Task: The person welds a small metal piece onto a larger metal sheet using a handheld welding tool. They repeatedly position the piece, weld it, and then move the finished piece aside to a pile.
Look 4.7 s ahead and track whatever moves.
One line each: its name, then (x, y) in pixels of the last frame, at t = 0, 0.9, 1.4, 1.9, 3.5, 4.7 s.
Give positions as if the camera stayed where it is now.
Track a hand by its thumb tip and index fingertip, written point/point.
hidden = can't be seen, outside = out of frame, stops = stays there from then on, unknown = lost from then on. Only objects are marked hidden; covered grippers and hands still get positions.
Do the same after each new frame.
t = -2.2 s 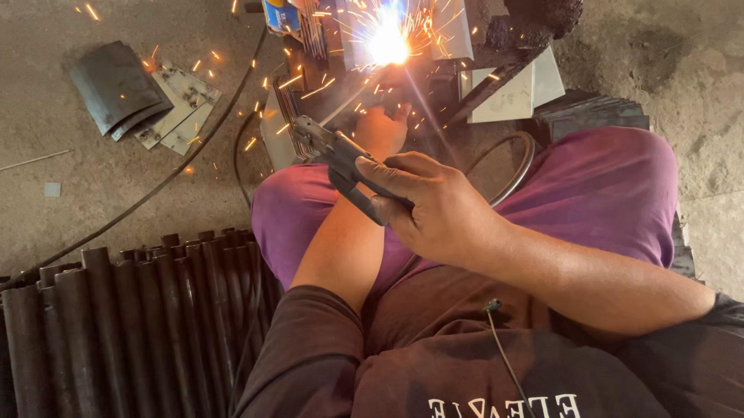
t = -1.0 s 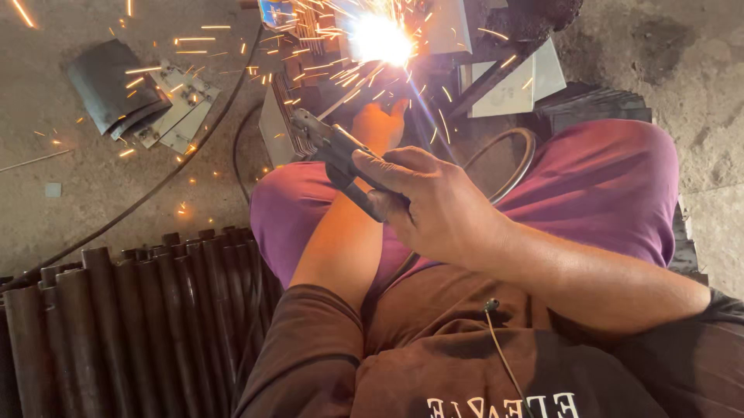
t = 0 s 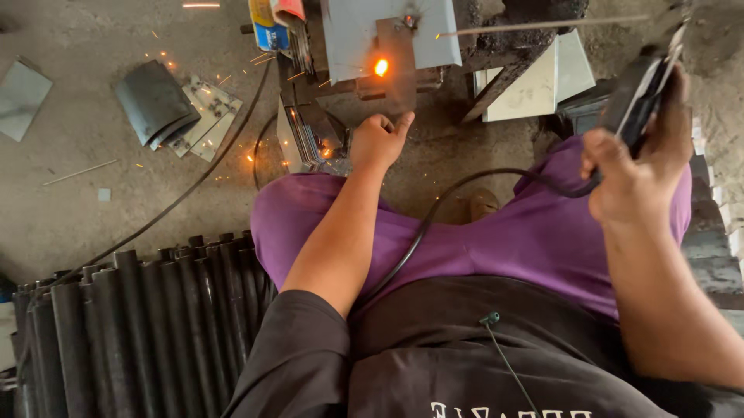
welding electrode holder: (637, 99) (592, 109) (589, 108) (580, 109) (583, 109) (357, 145)
left hand: (412, 116)/(390, 137) (404, 116)/(380, 131) (406, 115)/(380, 124) (404, 113)/(382, 133) (404, 116)/(376, 126) (372, 118)/(392, 94)
right hand: (596, 132)/(644, 70) (542, 163)/(601, 94) (542, 161)/(589, 98) (533, 165)/(601, 91) (533, 162)/(586, 93) (393, 189)/(379, 151)

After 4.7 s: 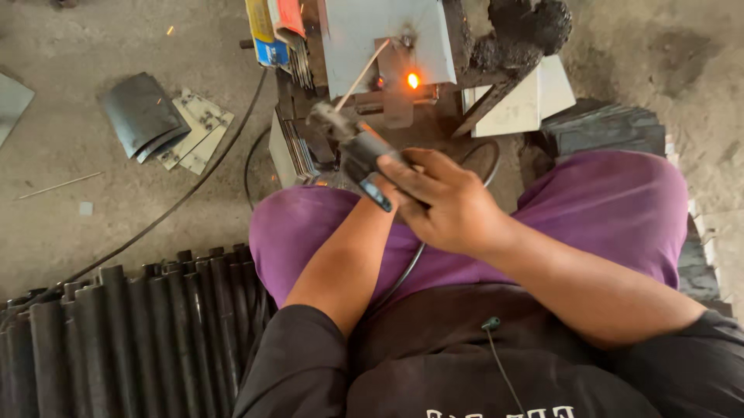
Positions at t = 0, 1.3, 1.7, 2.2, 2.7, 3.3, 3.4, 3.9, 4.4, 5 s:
welding electrode holder: (366, 151) (335, 115) (336, 110) (339, 108) (343, 108) (339, 104) (341, 104) (345, 98) (345, 138) (352, 131)
left hand: (373, 126)/(393, 104) (360, 149)/(351, 118) (361, 157)/(348, 123) (366, 152)/(358, 118) (366, 157)/(360, 119) (363, 151)/(357, 114) (363, 150)/(358, 113) (366, 144)/(364, 105) (371, 143)/(366, 106) (382, 129)/(378, 98)
right hand: (400, 195)/(388, 158) (367, 157)/(350, 120) (366, 151)/(351, 115) (369, 151)/(356, 112) (370, 152)/(357, 108) (368, 149)/(355, 105) (370, 147)/(357, 103) (372, 142)/(361, 98) (375, 176)/(361, 142) (385, 172)/(369, 136)

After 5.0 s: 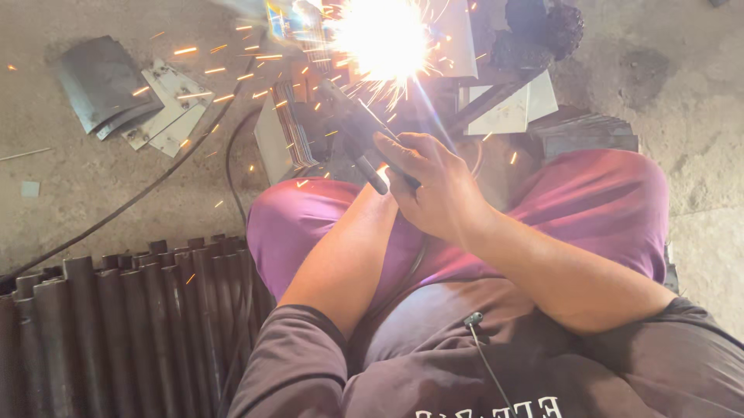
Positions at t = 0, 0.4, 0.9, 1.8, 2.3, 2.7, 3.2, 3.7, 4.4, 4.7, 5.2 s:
welding electrode holder: (363, 130) (360, 129) (371, 125) (373, 121) (374, 118) (381, 111) (554, 103) (520, 108) (522, 103) (520, 102) (512, 102)
left hand: (384, 130)/(382, 98) (390, 159)/(384, 136) (402, 130)/(406, 106) (399, 124)/(404, 111) (412, 129)/(419, 122) (434, 159)/(437, 152) (413, 186)/(404, 127) (405, 184)/(392, 123) (405, 180)/(391, 121) (402, 180)/(387, 120) (403, 182)/(385, 121)
right hand: (394, 175)/(381, 136) (391, 171)/(381, 132) (399, 170)/(388, 128) (396, 165)/(389, 121) (396, 162)/(388, 117) (402, 151)/(402, 106) (555, 111)/(567, 79) (485, 139)/(537, 92) (487, 136)/(526, 87) (486, 136)/(531, 84) (479, 138)/(526, 86)

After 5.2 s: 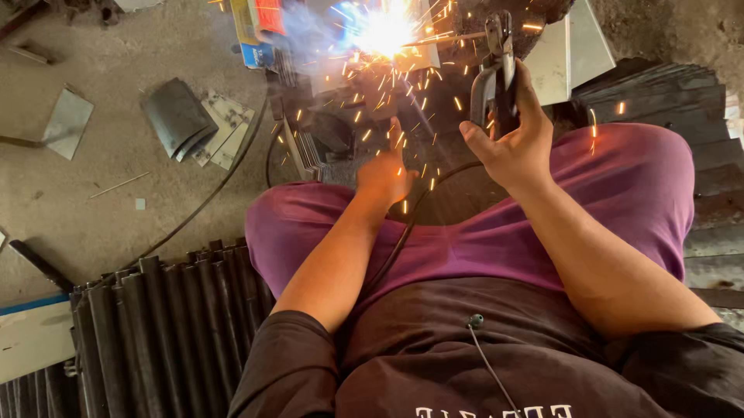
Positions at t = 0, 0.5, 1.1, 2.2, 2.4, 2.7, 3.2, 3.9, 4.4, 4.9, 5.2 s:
welding electrode holder: (496, 81) (487, 84) (486, 84) (566, 63) (576, 65) (566, 64) (544, 38) (502, 54) (486, 59) (477, 64) (474, 65)
grey metal sheet with welded strip: (372, 35) (372, 35) (372, 35) (372, 35) (372, 35) (372, 35) (398, 43) (389, 61) (382, 65) (378, 61) (378, 60)
left hand: (415, 176)/(388, 118) (415, 175)/(385, 116) (414, 177)/(385, 118) (402, 133)/(398, 134) (372, 123)/(392, 123) (369, 126)/(401, 125) (318, 134)/(343, 150) (293, 134)/(301, 146) (290, 131)/(307, 144) (289, 126)/(308, 136) (291, 124)/(310, 135)
right hand: (466, 127)/(512, 60) (458, 137)/(508, 63) (456, 135)/(505, 66) (556, 64)/(552, 64) (604, 41)/(576, 52) (590, 57)/(556, 68) (526, 80)/(552, 26) (480, 104)/(517, 49) (469, 103)/(492, 62) (456, 113)/(488, 59) (459, 113)/(488, 61)

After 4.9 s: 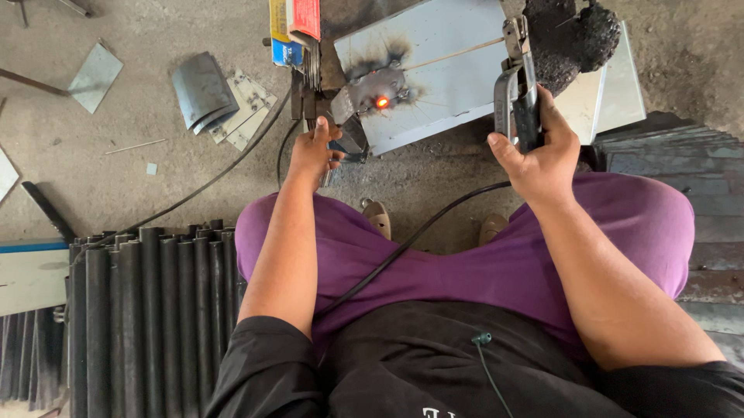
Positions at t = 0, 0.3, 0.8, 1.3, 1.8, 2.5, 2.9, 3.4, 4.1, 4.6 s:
welding electrode holder: (518, 91) (516, 91) (505, 95) (499, 94) (497, 98) (497, 99) (493, 97) (492, 96) outside hidden
grey metal sheet with welded strip: (423, 72) (423, 70) (433, 72) (431, 73) (433, 74) (434, 76) (433, 76) (436, 74) (447, 78) (440, 84)
right hand: (490, 135)/(530, 88) (493, 136)/(530, 89) (479, 149)/(522, 91) (476, 150)/(521, 93) (473, 153)/(518, 92) (473, 153)/(515, 90) (471, 153)/(516, 92) (471, 153)/(510, 94) outside/(716, 238) (651, 280)/(664, 258)

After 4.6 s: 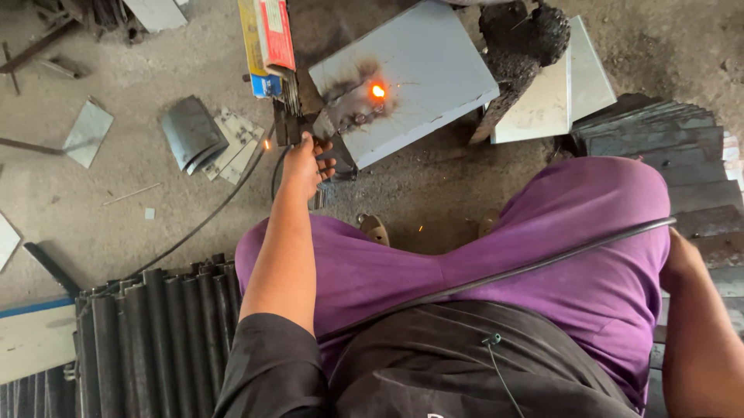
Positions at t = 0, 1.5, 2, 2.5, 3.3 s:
grey metal sheet with welded strip: (402, 86) (450, 79) outside outside (562, 60)
left hand: (306, 132)/(321, 142) outside outside (409, 80)/(414, 87) (325, 113)/(329, 118)
right hand: (634, 244)/(643, 221) (526, 102)/(510, 116) outside outside (614, 107)/(601, 120)

